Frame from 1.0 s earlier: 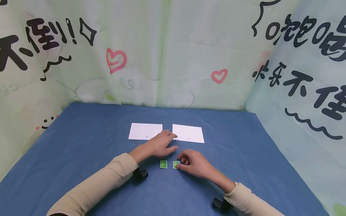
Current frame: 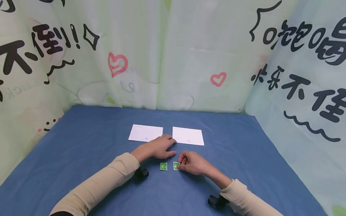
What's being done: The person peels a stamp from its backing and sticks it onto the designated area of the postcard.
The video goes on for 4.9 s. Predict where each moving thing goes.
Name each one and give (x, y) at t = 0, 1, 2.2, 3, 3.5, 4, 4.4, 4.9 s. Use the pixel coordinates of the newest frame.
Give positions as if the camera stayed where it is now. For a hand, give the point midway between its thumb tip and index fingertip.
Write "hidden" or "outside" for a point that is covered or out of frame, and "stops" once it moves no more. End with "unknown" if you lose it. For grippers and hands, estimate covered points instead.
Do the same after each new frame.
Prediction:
green postage stamp: (177, 166) (179, 163) (174, 162) (170, 166) (170, 169) (166, 167) (166, 167) (168, 170)
left hand: (181, 147) (178, 159) (178, 164) (175, 168) (173, 169) (167, 168) (168, 168) (169, 171)
right hand: (183, 164) (186, 164) (180, 169) (176, 169) (181, 167) (198, 158) (203, 159) (192, 167)

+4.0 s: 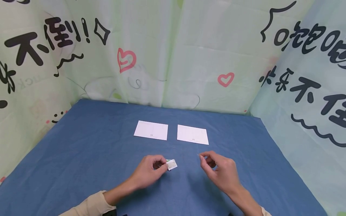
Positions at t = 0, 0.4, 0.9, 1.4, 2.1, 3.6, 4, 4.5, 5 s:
green postage stamp: (171, 164) (172, 164) (174, 167) (178, 174) (178, 176) (200, 149) (201, 146) (203, 141) (206, 137)
left hand: (173, 165) (174, 166) (175, 169) (179, 176) (181, 179) (183, 156) (182, 151) (182, 141) (182, 135)
right hand: (204, 157) (209, 158) (198, 166) (186, 181) (187, 179) (206, 150) (207, 146) (208, 141) (210, 137)

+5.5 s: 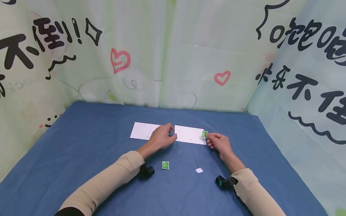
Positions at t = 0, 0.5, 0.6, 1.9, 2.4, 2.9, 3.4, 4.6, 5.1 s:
left hand: (179, 132) (182, 133) (182, 133) (183, 139) stops
right hand: (210, 135) (209, 132) (209, 132) (208, 134) (208, 135) (209, 132) (207, 132) (201, 135) (200, 137)

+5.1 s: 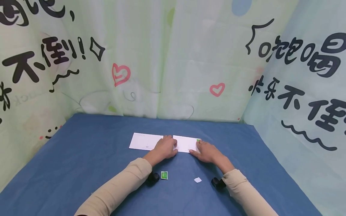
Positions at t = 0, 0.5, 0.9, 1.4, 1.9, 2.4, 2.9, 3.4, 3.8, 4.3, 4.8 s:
left hand: (180, 148) (181, 148) (181, 146) (170, 148) (152, 145) (144, 144) (141, 145) (140, 147) (140, 147) (141, 147) (144, 153)
right hand: (198, 145) (204, 139) (205, 142) (197, 148) (183, 154) (173, 160) (170, 168) (170, 170) (171, 171) (171, 170) (174, 169)

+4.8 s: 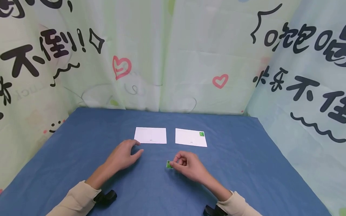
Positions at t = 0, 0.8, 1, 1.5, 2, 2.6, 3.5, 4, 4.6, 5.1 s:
white stamp backing paper: hidden hidden hidden hidden hidden (167, 169) (170, 176) stops
left hand: (147, 147) (169, 166) (172, 166) (175, 166) (173, 167) (172, 169) (170, 169) (170, 170) (165, 168) (153, 153)
right hand: (177, 163) (178, 165) (177, 167) (176, 169) (173, 169) (175, 168) (175, 170) (173, 173) (174, 168) (174, 159)

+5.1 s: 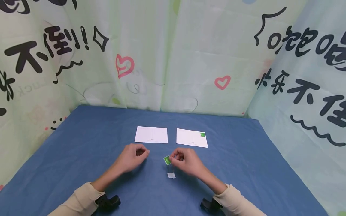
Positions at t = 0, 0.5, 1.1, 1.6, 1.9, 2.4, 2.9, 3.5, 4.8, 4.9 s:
green postage stamp: (168, 160) (167, 151) (166, 141) (166, 135) (165, 133) (165, 130) (164, 130) (164, 130) hidden hidden
left hand: (154, 152) (149, 143) (147, 136) (146, 135) (147, 135) (146, 138) stops
right hand: (175, 158) (174, 149) (173, 141) (172, 135) (171, 133) (171, 130) (170, 130) (171, 132) (165, 134) (165, 134)

